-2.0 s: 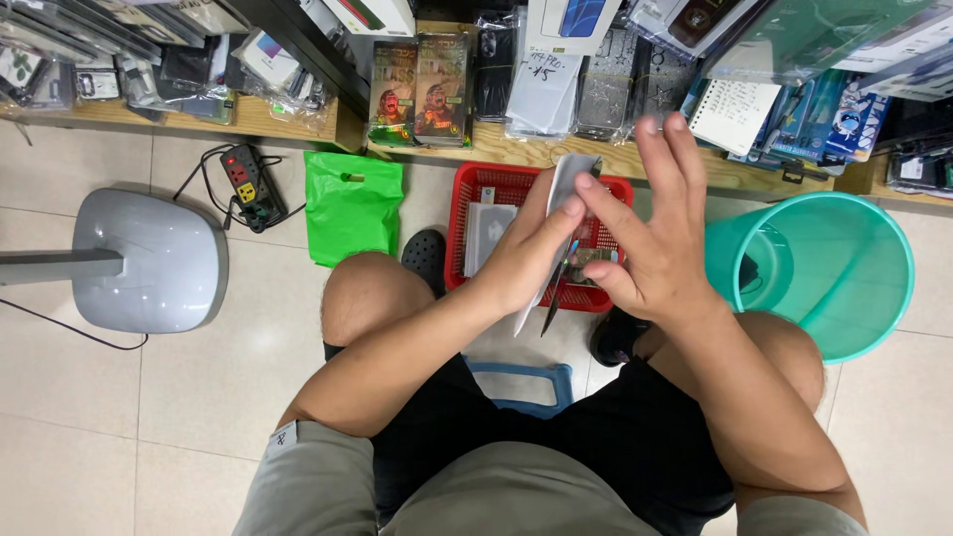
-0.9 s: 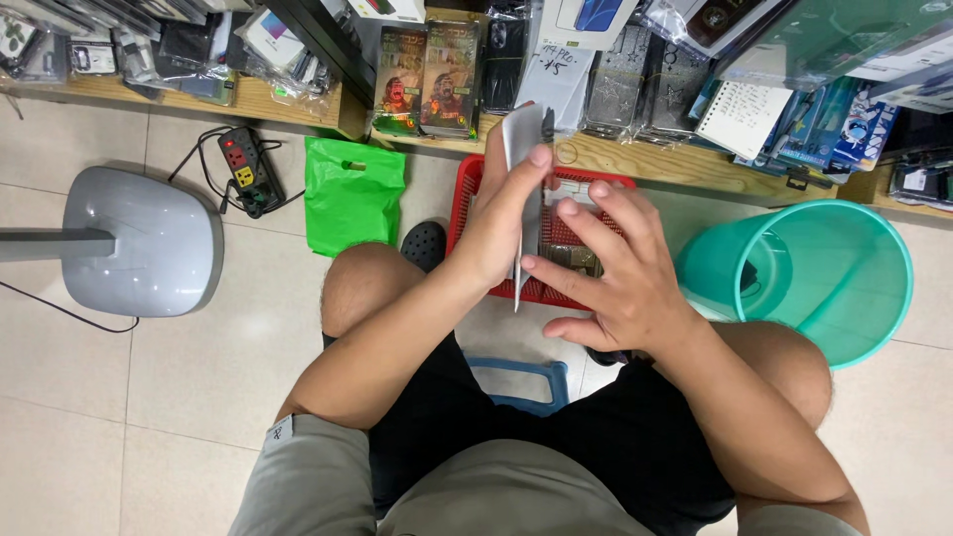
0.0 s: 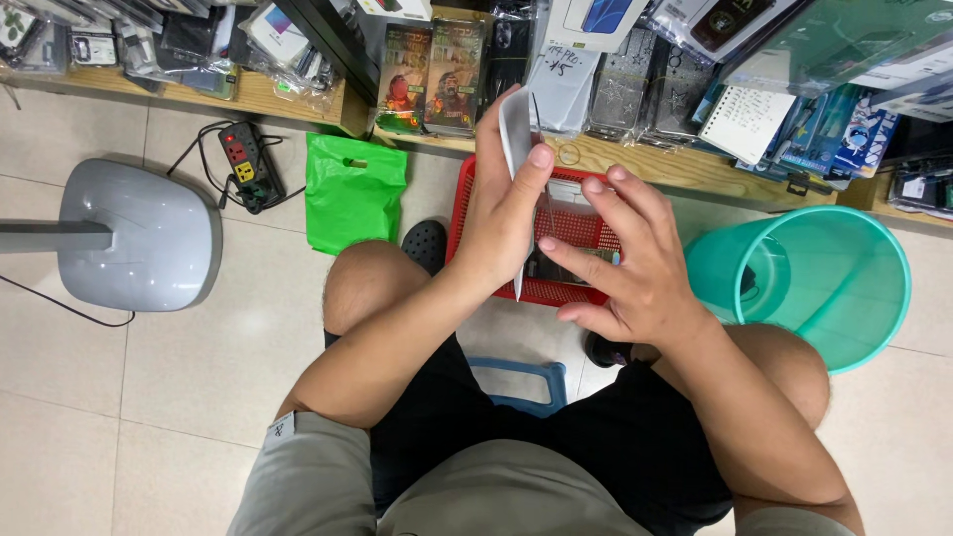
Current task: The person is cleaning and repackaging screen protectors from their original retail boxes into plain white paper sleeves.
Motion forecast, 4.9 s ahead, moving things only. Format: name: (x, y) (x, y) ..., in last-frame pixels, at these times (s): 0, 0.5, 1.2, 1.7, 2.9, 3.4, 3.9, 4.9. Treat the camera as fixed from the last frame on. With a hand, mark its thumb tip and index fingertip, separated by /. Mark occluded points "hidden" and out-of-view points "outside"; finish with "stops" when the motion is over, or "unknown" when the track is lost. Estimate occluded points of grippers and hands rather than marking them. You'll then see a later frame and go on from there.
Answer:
black glass screen protector: (541, 186) (530, 182) (546, 181) (550, 174) (539, 172) (558, 175) (560, 175) (539, 189)
white paper sleeve: (520, 164) (499, 161) (516, 152) (519, 153) (501, 153) (528, 172) (527, 172) (474, 124)
left hand: (539, 151)/(520, 95) (535, 147)/(494, 86) (555, 157)/(500, 85) (567, 166)/(494, 87) (530, 165)/(499, 104) (582, 196)/(510, 111) (582, 199)/(502, 109) (487, 118)/(571, 141)
right hand: (569, 319)/(545, 243) (561, 317)/(553, 255) (550, 300)/(553, 259) (564, 273)/(572, 264) (606, 307)/(611, 300) (606, 292)/(605, 288) (603, 285)/(603, 287) (728, 337)/(715, 334)

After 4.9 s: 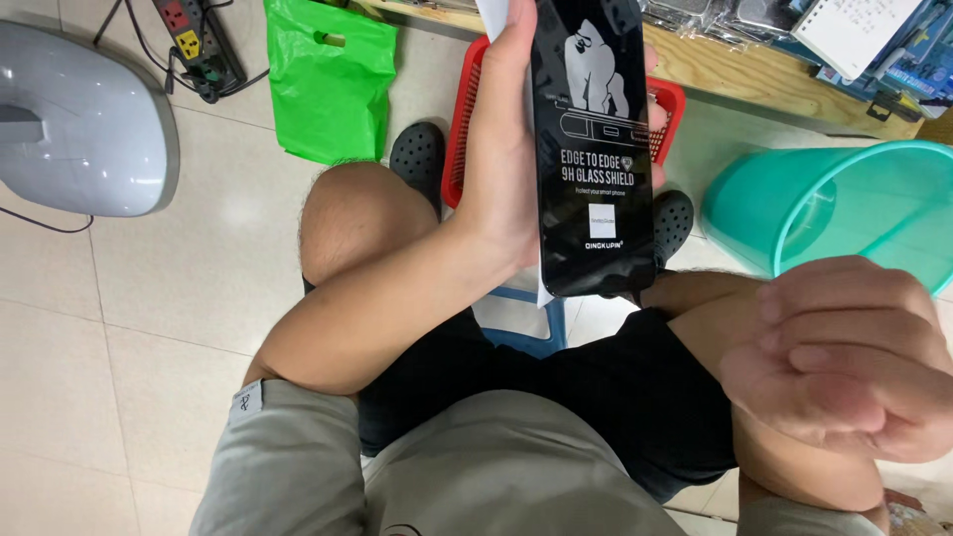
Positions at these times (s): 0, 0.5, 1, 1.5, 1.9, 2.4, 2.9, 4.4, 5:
black glass screen protector: (593, 137) (602, 126) (581, 108) (582, 128) (594, 181) (613, 215) (660, 260) (890, 197) (873, 212)
white paper sleeve: (499, 18) (577, 276) (561, 263) (642, 252) (648, 298) (646, 317) (652, 179) (628, 142) (626, 163)
left hand: (522, 8)/(657, 61) (521, 14)/(669, 52) (503, 4)/(669, 39) outside/(725, 30) (544, 33)/(744, 89) (591, 75)/(723, 136) (687, 207)/(715, 192) (635, 173)/(671, 59) (641, 120)/(666, 101)
right hand: (859, 415)/(808, 367) (677, 379)/(701, 297) (588, 322)/(608, 267) (633, 373)/(630, 303) (672, 348)/(651, 230) (754, 300)/(766, 138) (818, 298)/(889, 107) outside outside

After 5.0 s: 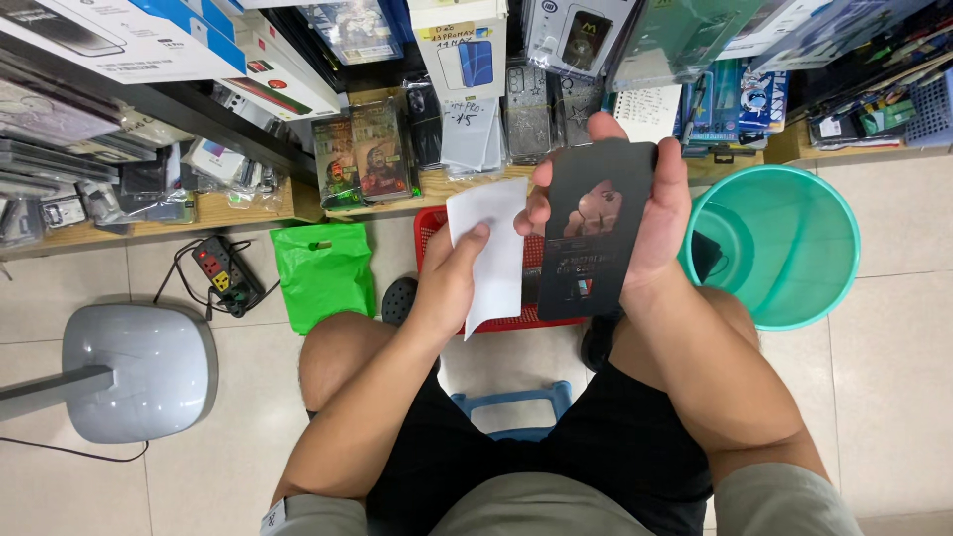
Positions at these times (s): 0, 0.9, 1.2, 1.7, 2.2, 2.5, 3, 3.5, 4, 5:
black glass screen protector: (596, 229) (593, 221) (592, 224) (598, 203) (606, 159) (600, 161) (567, 195) (523, 182) hidden hidden
white paper sleeve: (491, 253) (484, 240) (482, 237) (478, 229) (494, 228) (507, 229) (515, 241) (509, 263) (486, 252) (520, 208)
left hand: (482, 227)/(502, 212) (487, 227)/(491, 226) (489, 227)/(487, 224) (480, 219)/(479, 227) (487, 230)/(485, 219) (490, 238)/(497, 222) (517, 247)/(522, 235) (503, 234)/(510, 246) (486, 206)/(490, 220) (449, 215)/(414, 183)
right hand: (668, 146)/(599, 121) (672, 152)/(590, 119) (672, 159)/(591, 125) (682, 159)/(618, 80) (711, 105)/(668, 88) (697, 104)/(662, 100) (637, 115)/(650, 96) (565, 168)/(528, 148) (512, 207)/(495, 186) (533, 228)/(532, 221)

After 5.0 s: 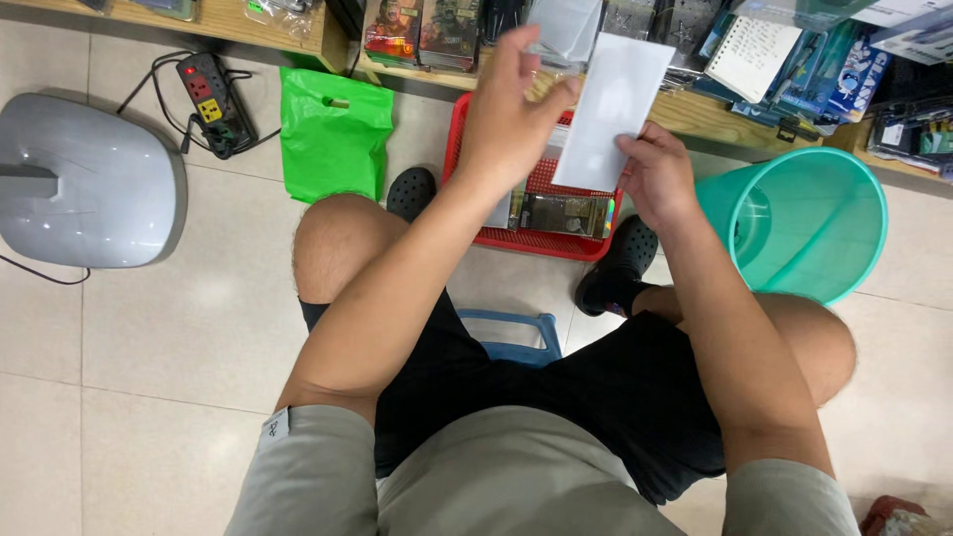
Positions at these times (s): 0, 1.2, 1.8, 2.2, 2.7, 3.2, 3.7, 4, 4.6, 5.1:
white paper sleeve: (612, 113) (592, 12) (569, 19) (578, 6) (584, 21) (567, 134) (542, 201) stops
printed screen protector retail box: (566, 214) (560, 228) (557, 194) (544, 193) (539, 200) (545, 213) hidden hidden hidden hidden
white paper sleeve: (499, 211) (499, 211) (499, 211) (499, 211) (499, 211) (499, 211) (499, 211) (499, 211) (508, 117) (511, 160)
left hand: (573, 82)/(537, 32) (595, 3)/outside (568, 25)/(571, 2) (568, 28)/(567, 19) (571, 37)/(573, 23) (566, 119)/(539, 91) (573, 58)/(563, 21) (552, 16)/outside (511, 0)/outside outside
right hand: (618, 141)/(619, 133) (586, 228)/(585, 219) (594, 180)/(591, 179) (563, 184)/(562, 158) (547, 196)/(553, 180) (571, 155)/(570, 142) (554, 216)/(557, 210) (538, 194)/(554, 186) (486, 197)/(509, 162) (508, 199)/(517, 194)

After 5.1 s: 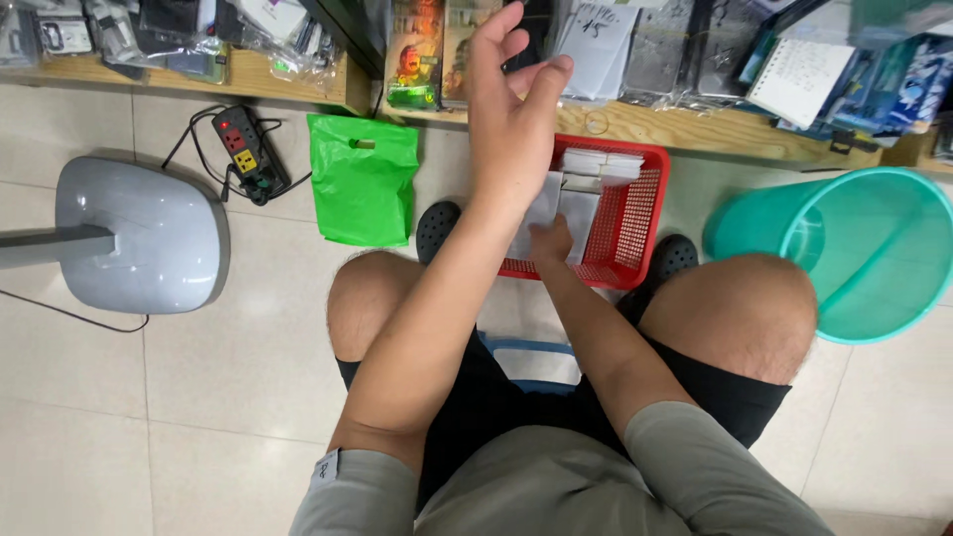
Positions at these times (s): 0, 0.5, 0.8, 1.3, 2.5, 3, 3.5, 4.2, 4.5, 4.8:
white paper sleeve: (538, 211) (809, 188) hidden hidden hidden hidden hidden hidden hidden hidden
black glass screen protector: hidden hidden hidden hidden (791, 168) (854, 215) (898, 191) (704, 269) (686, 255) (686, 247)
left hand: (557, 64)/(518, 12) (627, 50)/(593, 3) (716, 101)/(742, 120) (646, 121)/(782, 160) (671, 193)/(783, 285) (691, 247)/(799, 336) (712, 260)/(800, 334) (657, 190)/(764, 259) (640, 200)/(739, 226) (642, 189)/(736, 212)
right hand: (536, 226)/(545, 219) (667, 108)/(668, 94) (702, 202)/(681, 204) (668, 240)/(655, 226) (916, 231)/(806, 106) outside/(907, 103) outside (827, 200)/(749, 128) (829, 277)/(833, 146) (773, 285)/(767, 164)

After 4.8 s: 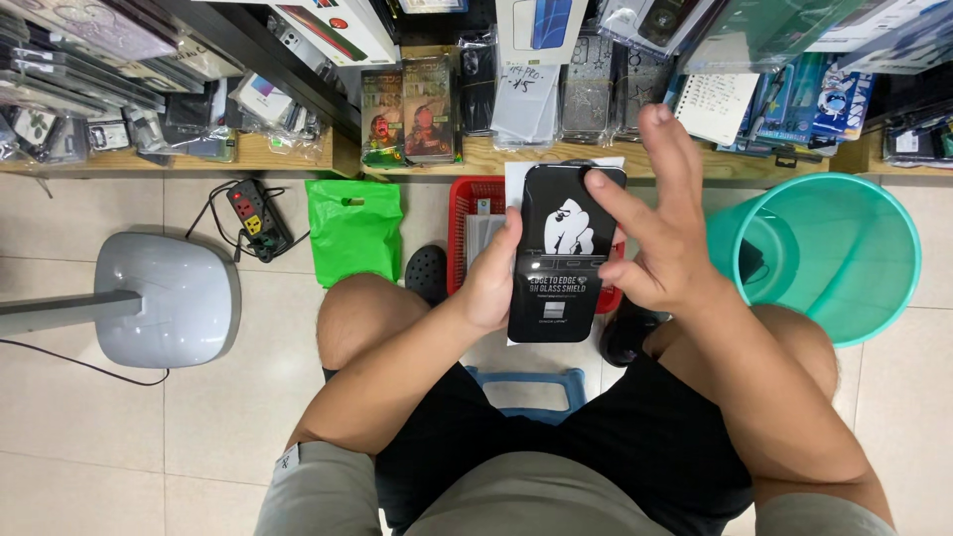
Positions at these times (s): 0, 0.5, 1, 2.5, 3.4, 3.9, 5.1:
white paper sleeve: (515, 182) (473, 153) (461, 141) (552, 206) (521, 222) (473, 147) (466, 138)
black glass screen protector: (563, 253) (528, 221) (520, 208) (567, 259) (539, 240) (518, 208) (519, 209)
left hand: (513, 208)/(603, 221) (475, 178)/(576, 188) (463, 158)/(568, 171) (550, 234)/(601, 235) (542, 194)/(559, 167) (481, 162)/(543, 180) (462, 156)/(565, 180)
right hand: (610, 273)/(589, 177) (559, 347)/(528, 275) (585, 300)/(582, 285) (597, 284)/(614, 189) (534, 315)/(523, 238) (519, 364)/(491, 300) (508, 361)/(485, 292)

